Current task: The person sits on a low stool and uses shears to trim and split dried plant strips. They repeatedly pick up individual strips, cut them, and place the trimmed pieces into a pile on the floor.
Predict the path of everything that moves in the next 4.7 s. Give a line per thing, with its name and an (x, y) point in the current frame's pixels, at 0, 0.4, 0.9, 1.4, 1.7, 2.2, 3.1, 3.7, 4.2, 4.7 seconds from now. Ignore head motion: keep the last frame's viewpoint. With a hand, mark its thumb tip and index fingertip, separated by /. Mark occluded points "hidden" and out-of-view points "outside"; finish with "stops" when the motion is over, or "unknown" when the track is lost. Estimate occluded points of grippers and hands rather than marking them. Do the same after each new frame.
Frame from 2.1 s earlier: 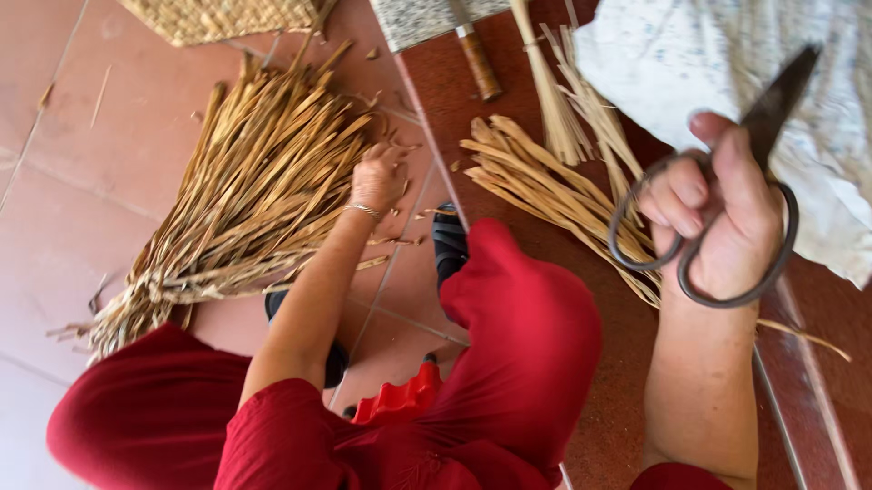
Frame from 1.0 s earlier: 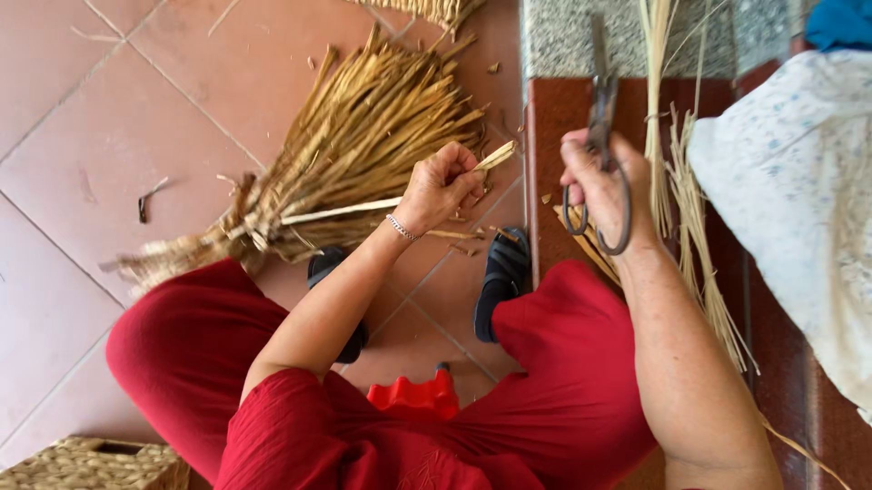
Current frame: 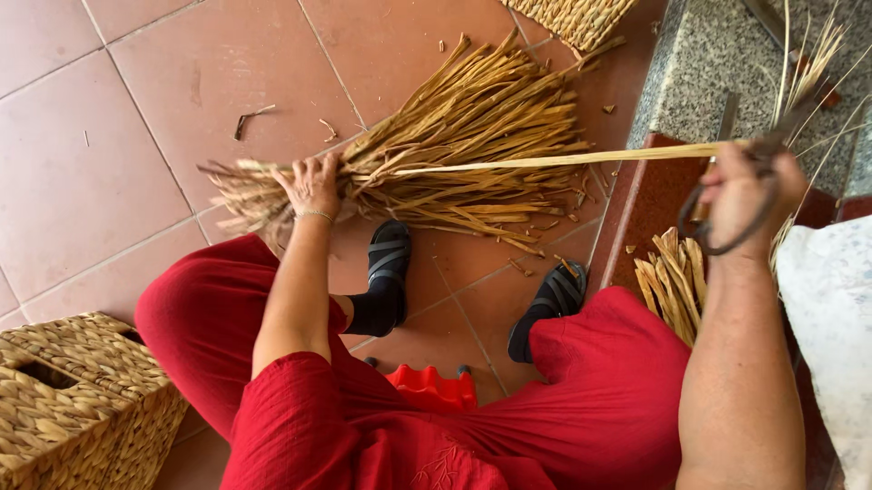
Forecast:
dark metal shears: (756, 157) (822, 194) (744, 172) (809, 163) (871, 195) outside (658, 196) (599, 227) (594, 234) (630, 202)
dried plant strip: (552, 161) (683, 160) (561, 234) (644, 202) (650, 223) (656, 245) (551, 119) (553, 163) (550, 163) (573, 185)
left hand: (329, 183)/(334, 146) (400, 150)/(403, 104) (694, 166)/(679, 165) (629, 212)/(619, 232) (570, 246)/(558, 268) (495, 264)/(486, 285) (528, 149)/(537, 160) (536, 175)/(535, 178) (530, 175)/(529, 182) (556, 197)/(555, 190)
right hand: (732, 155)/(739, 153) (782, 170)/(783, 174) (731, 153)/(714, 161) (794, 142)/(775, 152) (849, 175)/(847, 174) outside (646, 202)/(631, 158) (579, 219)/(577, 186) (594, 235)/(566, 187) (586, 200)/(589, 189)

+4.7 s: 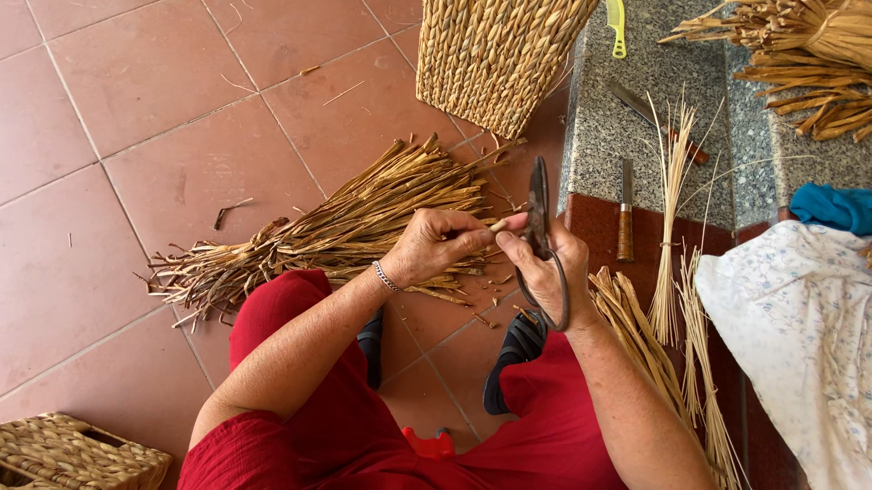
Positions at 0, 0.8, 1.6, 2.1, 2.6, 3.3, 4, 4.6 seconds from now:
dark metal shears: (540, 234) (725, 210) (644, 217) (515, 261) (517, 263) (543, 245) (594, 310) (676, 316)
dried plant strip: (497, 227) (525, 254) (532, 200) (442, 283) (452, 303) (476, 284) (657, 284) (613, 330)
left hand: (486, 238)/(487, 235) (451, 284)/(454, 289) (453, 254)/(470, 244) (475, 229)/(484, 233) (486, 240)/(490, 244) (489, 245)/(492, 232) (604, 237)/(608, 241) (562, 270)/(563, 275)
right hand: (506, 236)/(510, 229) (696, 195)/(709, 198) (620, 203)/(665, 182) (507, 254)/(495, 230) (510, 253)/(502, 243) (514, 237)/(515, 234) (570, 278)/(583, 264) (658, 300)/(657, 301)

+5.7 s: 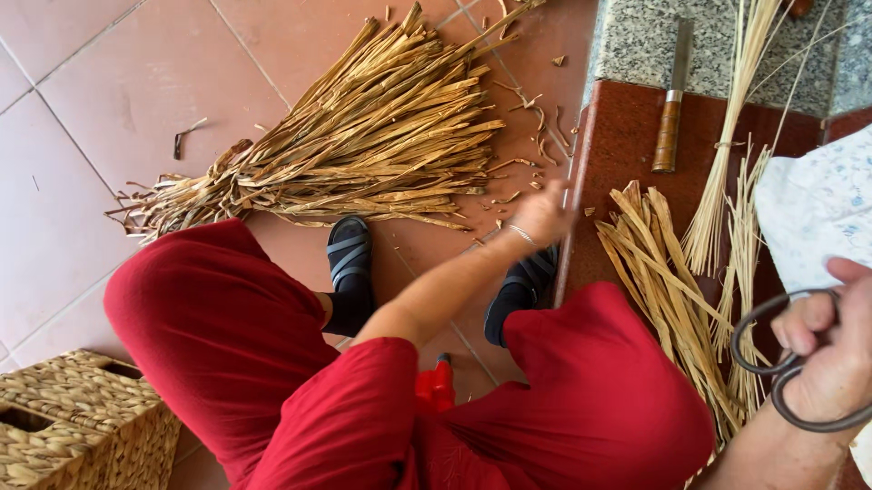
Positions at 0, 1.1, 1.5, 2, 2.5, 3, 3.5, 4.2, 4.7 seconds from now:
dark metal shears: (817, 347) (589, 125) (565, 78) (571, 108) (509, 151) (494, 155) (492, 156) (493, 148) (538, 121)
dried plant strip: hidden (415, 134) (397, 125) (496, 97) (468, 53) (461, 53) (455, 56) (465, 71) (490, 88)
left hand: (578, 211)/(569, 183) (394, 162)/(391, 149) (412, 156)/(392, 102) (480, 110)/(488, 100) (454, 68)/(464, 71) (454, 64)/(460, 75) (455, 63)/(455, 86) (461, 84)/(463, 101) (476, 96)/(477, 54)
right hand: (854, 295)/(815, 293) (553, 109)/(556, 118) (524, 69)/(517, 82) (539, 83)/(525, 101) (493, 141)/(492, 158) (468, 144)/(477, 124) (478, 148)/(482, 155) (489, 144)/(482, 164) (502, 104)/(495, 109)

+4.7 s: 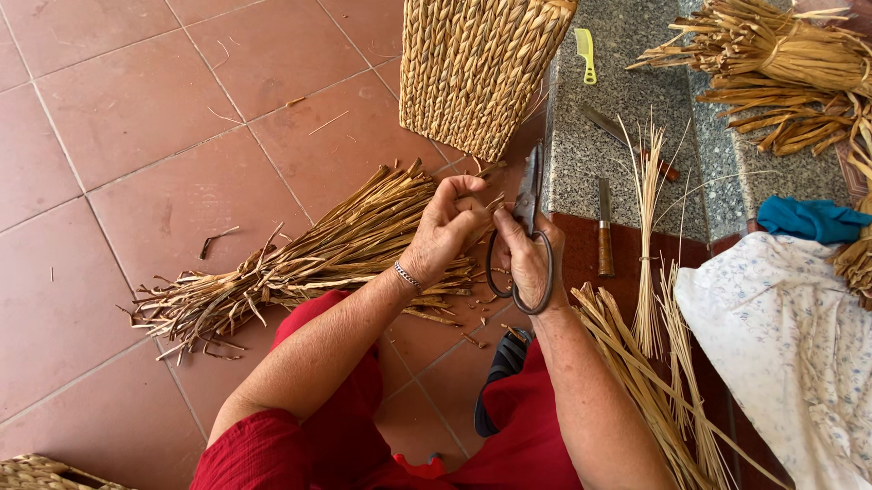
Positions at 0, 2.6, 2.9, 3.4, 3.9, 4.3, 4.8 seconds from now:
dark metal shears: (525, 225) (755, 309) (692, 239) (524, 269) (516, 279) (570, 254) (696, 262)
dried plant strip: (493, 204) (570, 274) (567, 266) (445, 267) (439, 290) (486, 271) (581, 228)
left hand: (485, 208)/(484, 185) (414, 302)/(435, 300) (427, 254)/(428, 258) (432, 229)/(439, 230) (462, 242)/(468, 243) (471, 233)/(474, 231) (407, 186)/(376, 137)
right hand: (502, 213)/(496, 217) (791, 256)/(779, 270) (668, 218)/(676, 217) (525, 275)/(517, 214) (513, 274)/(509, 242) (543, 249)/(543, 253) (659, 245)/(657, 246)

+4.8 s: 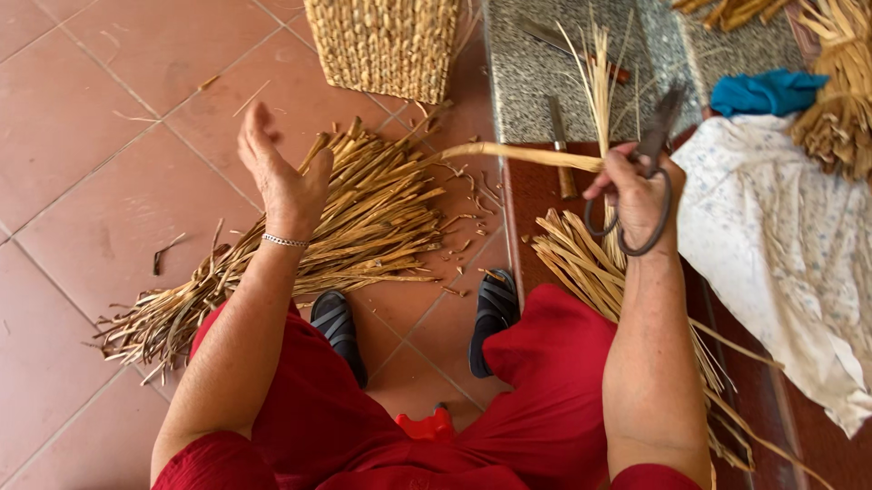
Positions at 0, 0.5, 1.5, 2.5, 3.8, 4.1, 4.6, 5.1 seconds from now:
dark metal shears: (644, 163) (561, 171) (661, 310) (625, 314) (663, 240) (574, 196) (568, 150) (512, 182)
dried plant strip: (525, 154) (488, 167) (633, 294) (583, 289) hidden hidden hidden hidden
dried plant strip: hidden hidden hidden hidden (394, 273) (406, 247) (472, 211) (468, 185)
small bunch of trimmed plant strips: (599, 279) (599, 279) (636, 321) (611, 323) (559, 260) stops
left hand: (331, 150)/(278, 102) (468, 167)/(476, 154) (544, 253)/(541, 269) (546, 258)/(542, 264) (384, 274)/(385, 262) (408, 259)/(401, 247) (466, 232)/(468, 229) (464, 194)/(470, 194)
right hand: (606, 154)/(604, 156) (549, 166)/(533, 157) (657, 303)/(673, 292) (635, 329)/(633, 307) (628, 237)/(634, 230) (548, 202)/(545, 196) (524, 156)/(538, 135) (478, 174)/(481, 173)

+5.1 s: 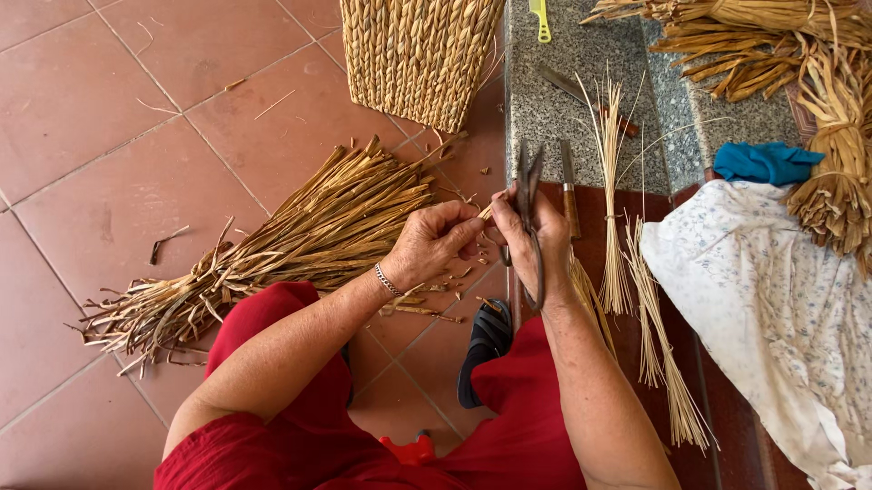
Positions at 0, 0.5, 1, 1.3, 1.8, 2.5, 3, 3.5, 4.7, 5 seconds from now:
dark metal shears: (527, 218) (527, 205) (666, 196) (722, 228) (719, 223) (506, 255) (480, 265) (479, 265) (470, 265) (472, 254)
dried plant strip: (484, 215) (442, 275) (541, 242) (558, 267) (548, 263) (432, 235) (367, 299) (435, 226) (434, 210) (440, 209)
left hand: (479, 223)/(484, 224) (485, 219)/(488, 238) (477, 274)/(476, 297) (458, 306)/(455, 326) (430, 308)/(455, 295) (425, 228)/(423, 227) (431, 237)/(431, 240) (433, 238)/(444, 237) (430, 221)/(433, 228) (441, 243)/(446, 248)
right hand: (496, 205)/(498, 205) (508, 193)/(510, 203) (646, 180)/(647, 179) (708, 213)/(706, 204) (704, 202)/(698, 196) (494, 256)/(485, 204) (458, 258)/(461, 233) (468, 258)/(463, 217) (466, 255)/(455, 228) (494, 218)/(465, 251)

